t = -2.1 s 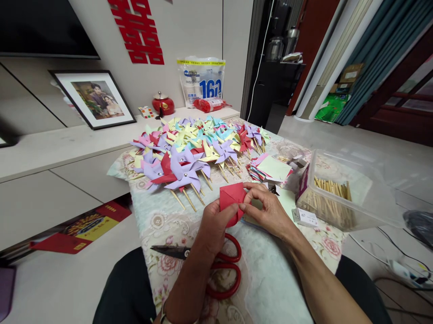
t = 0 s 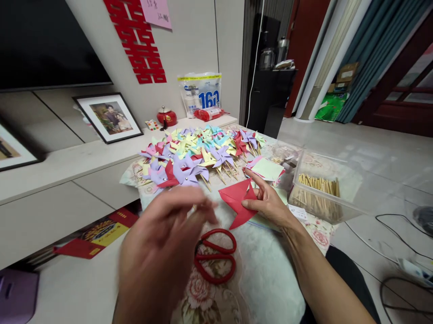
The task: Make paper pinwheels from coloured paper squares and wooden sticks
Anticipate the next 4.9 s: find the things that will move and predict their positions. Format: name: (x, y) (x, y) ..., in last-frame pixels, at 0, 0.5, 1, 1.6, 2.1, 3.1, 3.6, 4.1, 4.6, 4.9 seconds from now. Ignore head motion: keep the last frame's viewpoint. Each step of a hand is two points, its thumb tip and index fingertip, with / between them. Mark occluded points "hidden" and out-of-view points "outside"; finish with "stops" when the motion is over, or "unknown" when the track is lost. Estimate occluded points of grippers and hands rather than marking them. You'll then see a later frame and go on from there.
red paper square: (239, 202) (240, 200) (240, 199) (235, 198) (225, 203) (226, 203) (226, 203) (228, 204) stops
right hand: (243, 203)/(245, 170) (245, 202)/(246, 169) (243, 201)/(246, 169) (237, 202)/(240, 174) (243, 199)/(240, 186) (236, 213)/(238, 215) (236, 211)/(241, 216) (236, 213)/(242, 217) stops

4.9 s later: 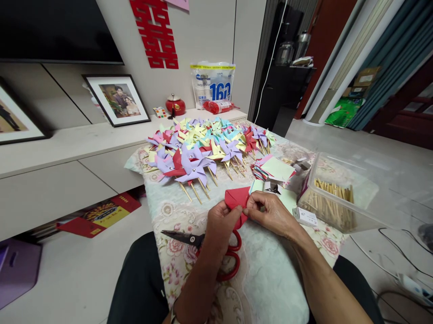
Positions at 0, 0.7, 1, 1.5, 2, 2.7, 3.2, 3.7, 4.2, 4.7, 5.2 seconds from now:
red paper square: (237, 202) (238, 203) (237, 202) (240, 205) (243, 208) (249, 217) (250, 217) (251, 204) (249, 197) (252, 204) (253, 205)
left hand: (246, 206)/(244, 200) (248, 206)/(245, 200) (245, 204)/(244, 202) (247, 206)/(246, 204) (247, 207)/(247, 208) (250, 219)/(248, 218) (246, 217)/(244, 214) (238, 184)/(238, 187) (254, 196)/(251, 194) (258, 202)/(256, 200) (258, 203)/(255, 201)
right hand: (246, 210)/(252, 215) (246, 209)/(252, 214) (247, 210)/(251, 214) (249, 207)/(252, 213) (254, 195)/(250, 188) (252, 215)/(240, 187) (251, 219)/(240, 185) (255, 204)/(251, 172) (253, 197)/(254, 168) (252, 196)/(255, 171) (253, 196)/(255, 172)

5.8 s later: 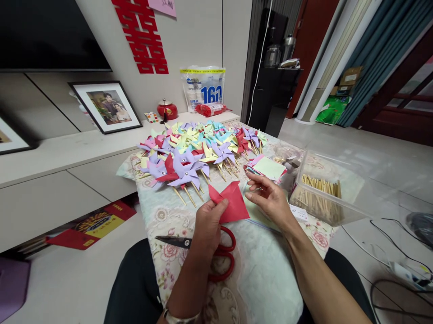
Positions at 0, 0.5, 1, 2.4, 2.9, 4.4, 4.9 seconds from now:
red paper square: (229, 202) (225, 201) (226, 201) (230, 204) (230, 204) (234, 212) (236, 215)
left hand: (232, 199)/(231, 196) (230, 199)/(229, 199) (234, 201)/(233, 202) (237, 205)/(234, 205) (237, 206)/(235, 207) (243, 215)/(239, 219) (242, 219)/(236, 220)
right hand: (246, 195)/(247, 176) (239, 212)/(235, 214) (235, 211)/(240, 215) (238, 210)/(242, 213) (237, 209)/(242, 214) (250, 199)/(240, 180) (239, 216)/(231, 188)

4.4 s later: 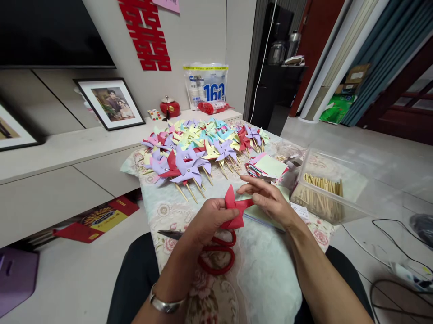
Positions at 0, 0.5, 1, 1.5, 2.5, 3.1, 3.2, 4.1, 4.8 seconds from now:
red paper square: (235, 209) (237, 212) (239, 212) (240, 198) (223, 199) (226, 200) stops
left hand: (243, 212)/(240, 215) (243, 215)/(237, 216) (244, 212)/(239, 213) (243, 195)/(244, 198) (228, 196)/(229, 195) (230, 197)/(229, 195) (230, 198)/(229, 198) (230, 200)/(229, 206) (234, 201)/(233, 199)
right hand: (251, 196)/(241, 178) (240, 213)/(232, 185) (244, 213)/(233, 185) (246, 196)/(246, 171) (241, 206)/(233, 196) (238, 209)/(232, 207) (239, 210)/(231, 206) (244, 211)/(233, 210) (236, 211)/(237, 215)

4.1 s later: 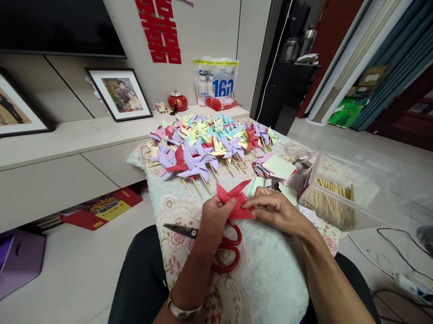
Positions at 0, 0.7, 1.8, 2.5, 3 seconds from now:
left hand: (238, 199)/(236, 204) (242, 199)/(241, 197) (247, 203)/(246, 203) (249, 205)/(247, 206) (249, 201)/(247, 203)
right hand: (253, 211)/(242, 209) (245, 210)/(244, 214) (249, 210)/(249, 212) (248, 206)/(253, 211) (249, 202)/(250, 209)

